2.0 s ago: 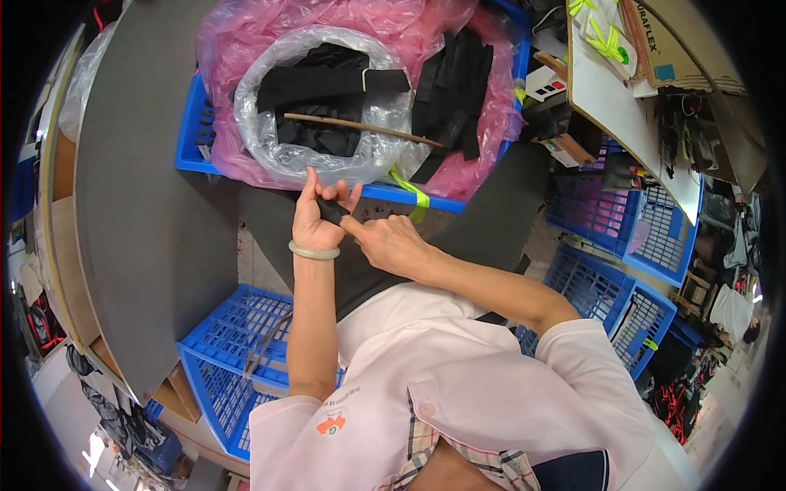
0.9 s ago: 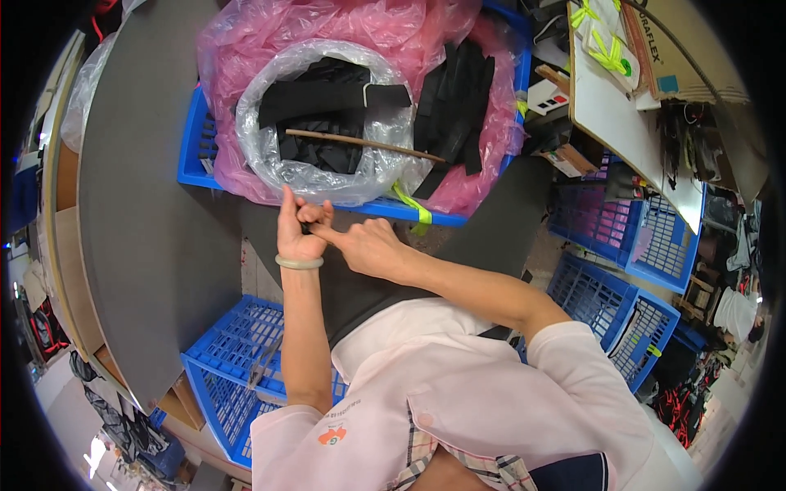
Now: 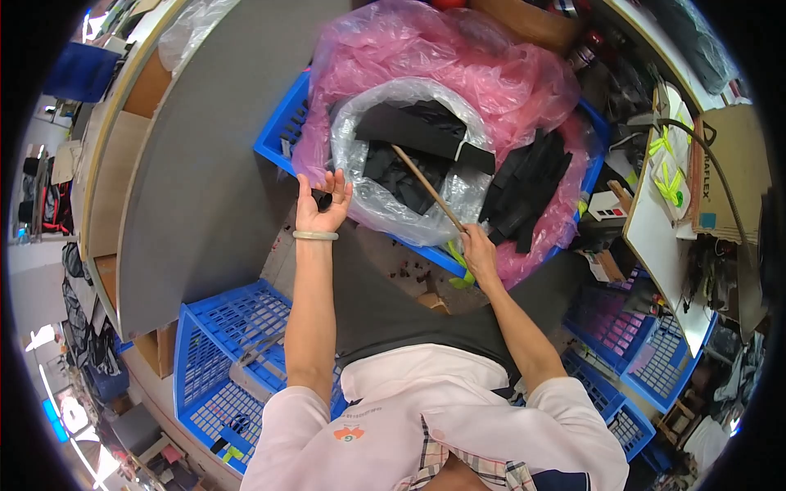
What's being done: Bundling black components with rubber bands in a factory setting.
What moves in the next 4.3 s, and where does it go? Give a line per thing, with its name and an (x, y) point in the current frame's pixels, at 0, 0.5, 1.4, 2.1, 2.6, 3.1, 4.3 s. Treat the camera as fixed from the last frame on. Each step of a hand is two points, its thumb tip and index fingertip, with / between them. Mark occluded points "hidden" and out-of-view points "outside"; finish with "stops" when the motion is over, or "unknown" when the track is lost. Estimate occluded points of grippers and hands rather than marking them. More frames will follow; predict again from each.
wooden stick: (429, 188) (380, 246) (370, 251) (369, 233) (366, 226) (367, 214) (429, 184)
black fabric sleeve: (322, 199) (315, 200) (281, 194) (276, 193) (328, 199) (294, 177) (337, 191)
left hand: (296, 174)/(314, 187) (298, 172)/(317, 198) (295, 179)/(323, 208) (299, 181)/(334, 218) (314, 198)/(361, 214) (292, 171)/(316, 174) (345, 176)/(362, 174)
right hand: (464, 239)/(467, 233) (449, 286)/(438, 268) (441, 307)/(434, 286) (445, 307)/(437, 287) (425, 294)/(411, 280) (446, 261)/(439, 249) (379, 142)/(375, 125)

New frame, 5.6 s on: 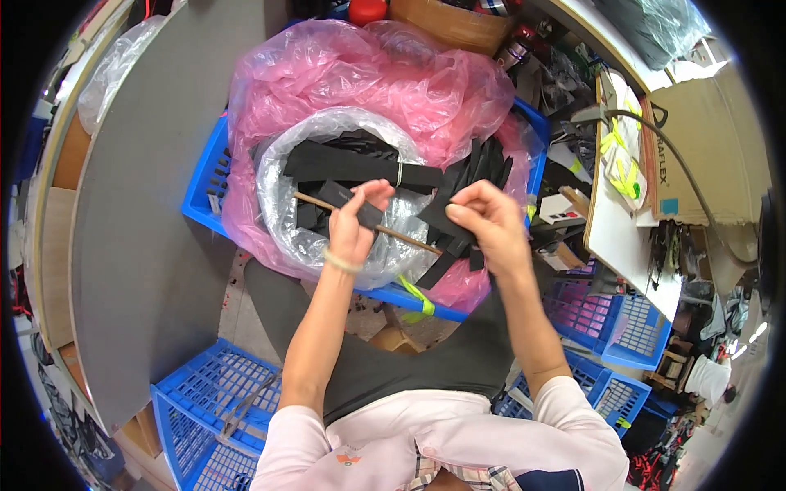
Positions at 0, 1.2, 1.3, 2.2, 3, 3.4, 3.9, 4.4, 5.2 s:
black fabric sleeve: (350, 205) (333, 284) (333, 285) (306, 272) (334, 309) (392, 346) (389, 342) (399, 387) (431, 306)
long black strap: (445, 216) (412, 309) (412, 306) (360, 307) (394, 328) (418, 346) (415, 350) (420, 357) (437, 280)
left hand: (363, 188)/(380, 183) (345, 266)/(362, 272) (347, 267)/(364, 272) (316, 250)/(333, 277) (377, 295)/(381, 304) (436, 365)/(427, 351) (419, 349)/(413, 333) (429, 391)/(429, 410) (438, 328)/(447, 341)
right hand: (452, 211)/(457, 206) (392, 314)/(395, 304) (389, 311)/(392, 301) (371, 321)/(338, 293) (392, 346)/(390, 328) (425, 354)/(409, 345) (436, 353)/(433, 346) (431, 344)/(421, 339) (434, 260)/(430, 272)

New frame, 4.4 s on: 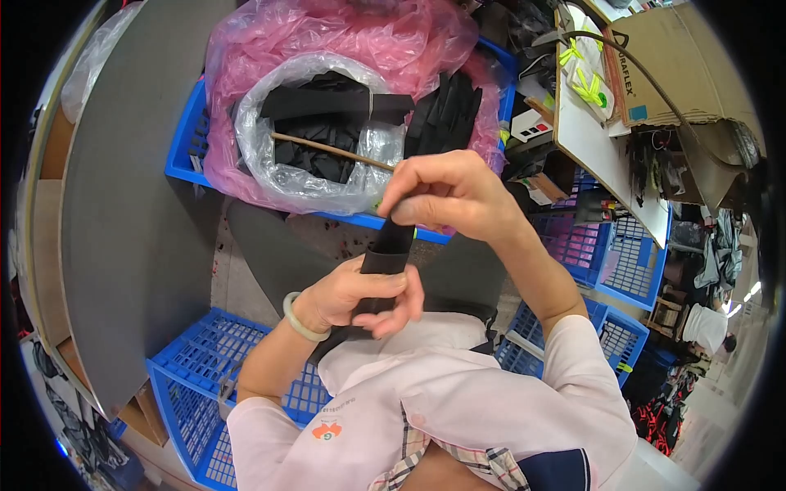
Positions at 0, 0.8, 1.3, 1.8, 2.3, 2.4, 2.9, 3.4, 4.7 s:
black fabric sleeve: (379, 276) (409, 208) (416, 204) (443, 184) hidden hidden hidden hidden hidden
long black strap: (397, 233) (412, 181) (416, 204) (443, 184) (429, 140) hidden hidden hidden hidden
black fabric sleeve: hidden hidden hidden hidden hidden hidden (290, 161) (318, 173) (354, 190)
left hand: (410, 274)/(416, 305) (418, 227)/(430, 245) (427, 224)/(434, 238) (452, 199)/(455, 212) (333, 162)/(328, 162) (295, 166)/(287, 170) (293, 178)/(280, 174) (313, 175)/(320, 175) (347, 187)/(352, 183)
right hand: (405, 212)/(394, 207) (408, 163)/(405, 176) (429, 133)/(420, 149) (448, 148)/(452, 165) (433, 115)/(435, 114) (372, 141)/(373, 139) (305, 163)/(294, 152) (357, 167)/(354, 169) (396, 179)/(391, 173)

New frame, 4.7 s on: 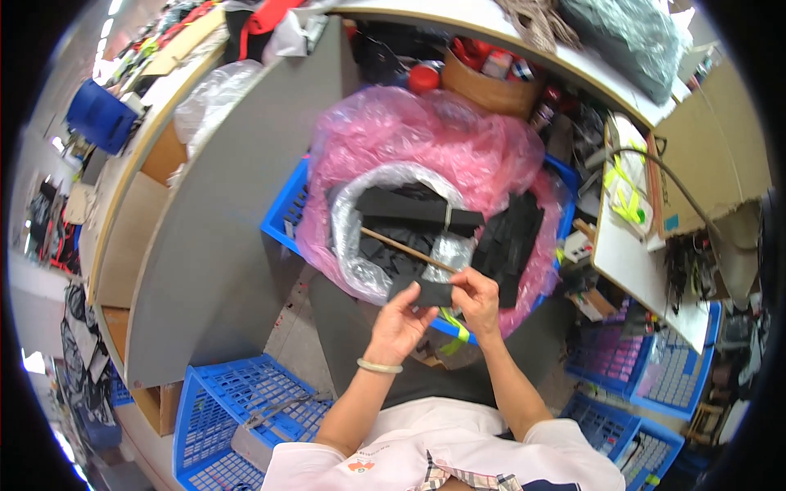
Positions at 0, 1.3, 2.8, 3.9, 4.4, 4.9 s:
black fabric sleeve: (422, 292) (437, 275) (435, 266) (413, 266) (420, 280) (408, 293)
left hand: (417, 288)/(422, 286) (428, 288)/(425, 288) (431, 281)/(428, 282) (427, 283)/(426, 297) (412, 280)/(412, 294) (399, 282)/(398, 297)
right hand: (458, 289)/(454, 284) (440, 288)/(442, 282) (447, 280)/(454, 272) (440, 287)/(438, 264) (429, 293)/(428, 272) (420, 296)/(417, 284)

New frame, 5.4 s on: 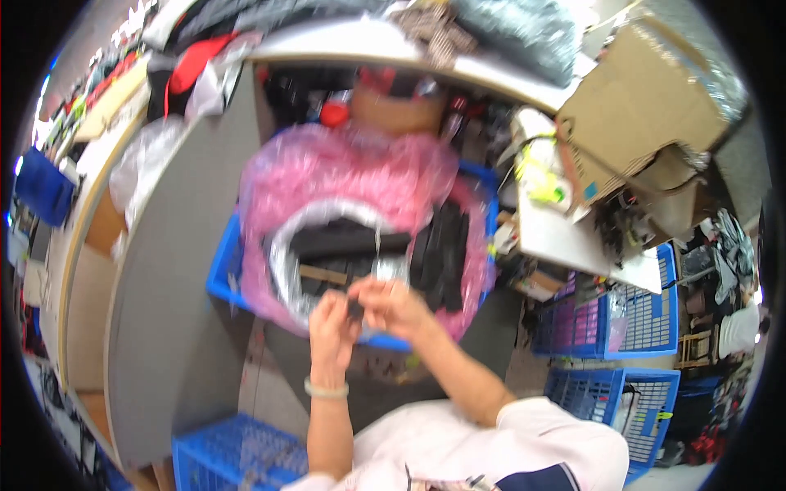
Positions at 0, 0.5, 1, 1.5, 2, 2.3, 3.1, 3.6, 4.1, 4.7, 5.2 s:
black fabric sleeve: (355, 308) (370, 292) (363, 309) (354, 319) (362, 306) (363, 309) (347, 338) (335, 334) (342, 335) (339, 344) (338, 345)
left hand: (344, 301)/(346, 305) (355, 314)/(357, 301) (360, 311)/(369, 305) (346, 325)/(351, 310) (349, 324)/(353, 312) (351, 324)/(355, 311) (341, 307)/(344, 292) (328, 319)/(341, 346) (321, 309)/(336, 333) (341, 320)/(350, 339) (335, 323)/(337, 341)
right hand: (366, 297)/(357, 292) (373, 303)/(371, 296) (369, 304)/(371, 298) (367, 315)/(367, 305) (376, 305)/(378, 290) (373, 303)/(373, 296) (358, 346)/(362, 348) (347, 338)/(344, 369) (354, 338)/(351, 344) (356, 377)/(339, 360) (350, 361)/(342, 353)

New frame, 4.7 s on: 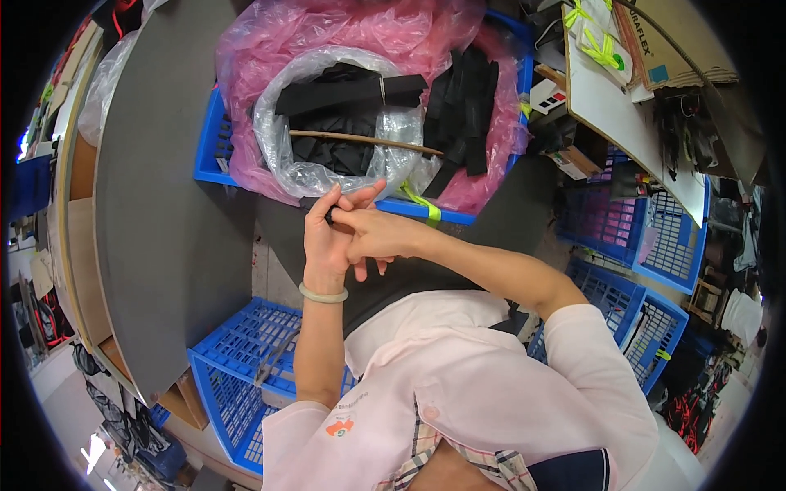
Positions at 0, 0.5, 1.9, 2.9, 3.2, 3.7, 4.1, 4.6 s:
wooden stick: (367, 140) (367, 140) (347, 208) (312, 207) (300, 184) (295, 175) (305, 160) (313, 157)
black fabric sleeve: (330, 216) (334, 215) (274, 199) (204, 186) (180, 186) (214, 184) (251, 154) (264, 146)
left hand: (332, 185)/(344, 209) (329, 189)/(332, 211) (246, 174)/(265, 193) (241, 161)/(270, 192) (216, 162)/(245, 191) (239, 167)/(270, 159) (263, 150)/(283, 138) (261, 148)/(280, 135)
right hand: (353, 257)/(334, 234) (350, 234)/(341, 225) (419, 226)/(414, 217) (367, 222)/(359, 220) (394, 222)/(387, 222) (372, 213)/(369, 210) (376, 198)/(375, 188) (376, 190)/(374, 175)

